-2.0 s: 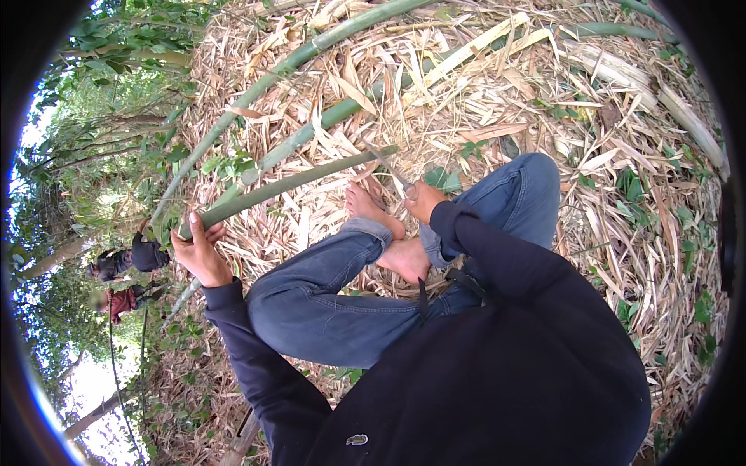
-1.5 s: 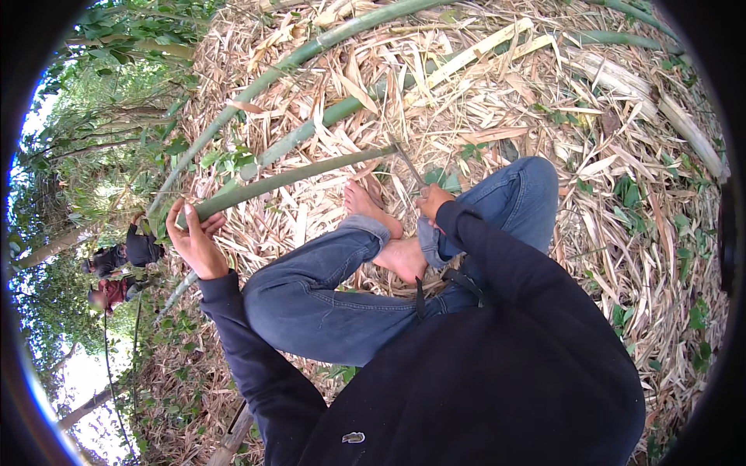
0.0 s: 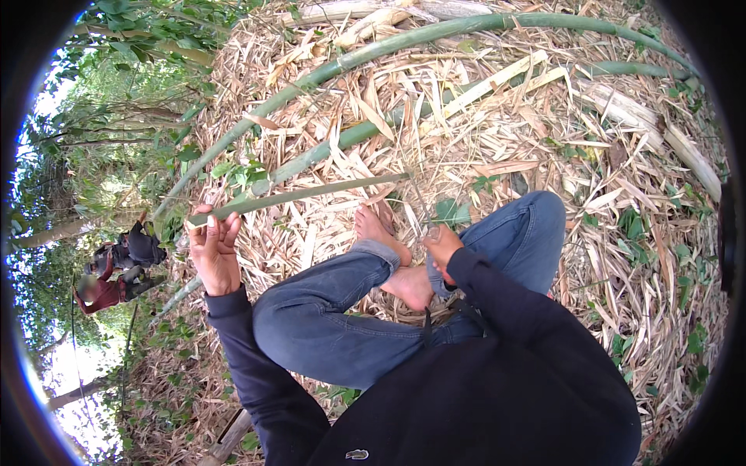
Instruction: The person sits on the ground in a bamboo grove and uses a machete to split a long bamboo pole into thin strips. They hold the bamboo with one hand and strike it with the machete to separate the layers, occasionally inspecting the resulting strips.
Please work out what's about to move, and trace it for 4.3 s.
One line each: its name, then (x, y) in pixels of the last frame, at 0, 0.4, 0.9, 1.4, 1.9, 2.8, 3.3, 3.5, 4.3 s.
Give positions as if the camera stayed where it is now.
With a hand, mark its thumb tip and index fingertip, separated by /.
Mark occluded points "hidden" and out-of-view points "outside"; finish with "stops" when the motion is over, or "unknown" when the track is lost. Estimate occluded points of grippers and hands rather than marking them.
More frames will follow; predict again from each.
flat bamboo strip: (298, 195) (298, 195) (306, 199) (317, 180) (326, 184) (317, 190) (321, 183) (282, 196) (270, 175)
machete: (421, 204) (425, 211) (442, 197) (364, 206) (366, 203) (396, 193) (428, 182) (425, 177) (443, 174)
left hand: (208, 222)/(207, 209) (211, 216)/(210, 205) (260, 187)/(257, 187) (256, 186)/(254, 179) (253, 192)/(254, 186) (239, 199)/(240, 195) (241, 195)/(241, 191) (226, 211)/(224, 206) (229, 165)/(225, 160)
right hand: (421, 243)/(430, 239) (430, 240)/(437, 233) (456, 242)/(460, 234) (408, 256)/(411, 230) (416, 249)/(417, 227) (431, 239)/(434, 222) (449, 221)/(454, 212) (442, 212)/(444, 213) (462, 195)/(468, 199)

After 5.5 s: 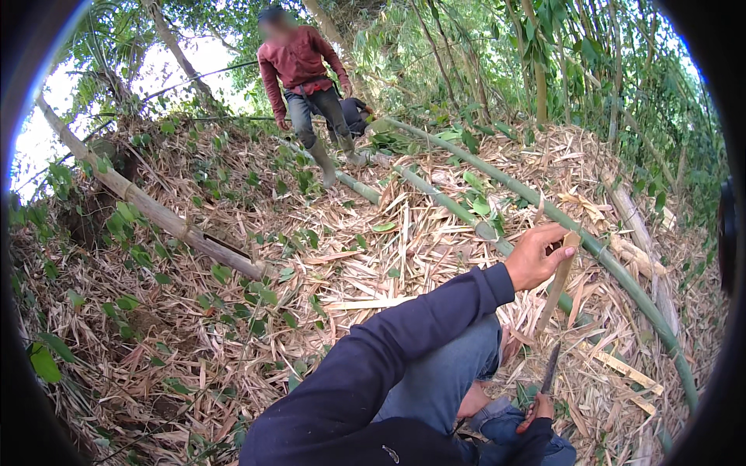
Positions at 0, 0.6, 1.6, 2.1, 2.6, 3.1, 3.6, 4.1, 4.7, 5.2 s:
flat bamboo strip: (557, 285) (557, 295) (552, 277) (541, 269) (529, 252) (535, 262) (550, 262) (530, 283) (546, 287) (539, 288)
machete: (550, 369) (566, 352) (530, 357) (526, 356) (531, 351) (535, 361) (528, 376) (515, 368) (522, 364) (525, 367)
left hand: (573, 250)/(569, 240) (574, 259)/(573, 244) (537, 233)/(536, 228) (520, 219)/(518, 214) (511, 216)/(509, 209) (520, 224)/(514, 224) (538, 225)/(534, 219) (513, 232)/(516, 218) (537, 267)/(541, 255) (548, 270)/(547, 259)
right hand: (540, 392)/(537, 397) (548, 385)/(548, 390) (510, 375)/(521, 372) (512, 375)/(515, 376) (515, 379)/(520, 379) (517, 384)/(524, 383) (511, 401)/(512, 402) (502, 384)/(504, 390) (509, 391)/(509, 393) (514, 394)/(513, 397)

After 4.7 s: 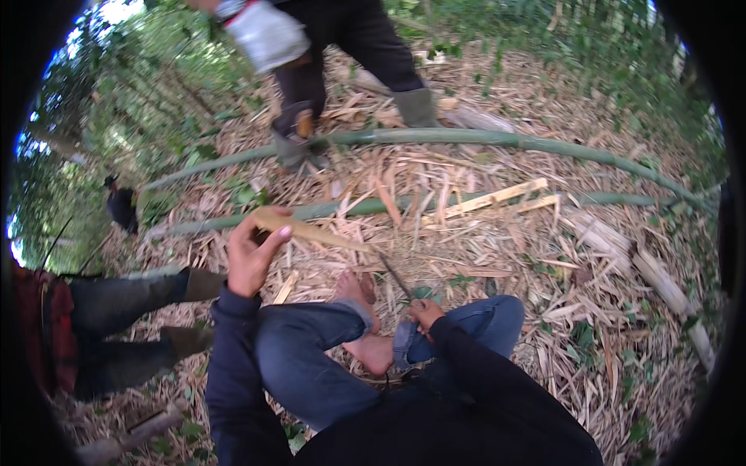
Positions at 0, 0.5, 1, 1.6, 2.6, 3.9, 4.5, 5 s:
flat bamboo strip: (317, 235) (311, 242) (320, 250) (319, 236) (325, 244) (329, 245) stops
left hand: (291, 229)/(288, 214) (303, 222)/(296, 212) (303, 226)/(311, 217) (276, 224)/(279, 216) (256, 226)/(260, 219) (260, 229)/(262, 228) stops

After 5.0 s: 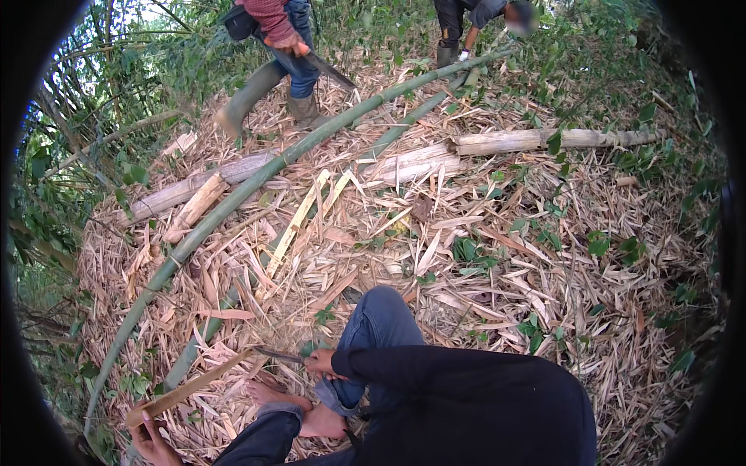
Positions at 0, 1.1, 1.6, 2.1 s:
flat bamboo strip: (192, 386) (193, 389) (191, 389) (171, 401)
left hand: (142, 414)/(150, 415) (143, 416)/(142, 407) (143, 416)/(143, 406) (117, 436)/(108, 422)
right hand: (306, 369)/(312, 368) (306, 368)/(312, 367) (307, 367)/(314, 368) (306, 357)/(305, 348)

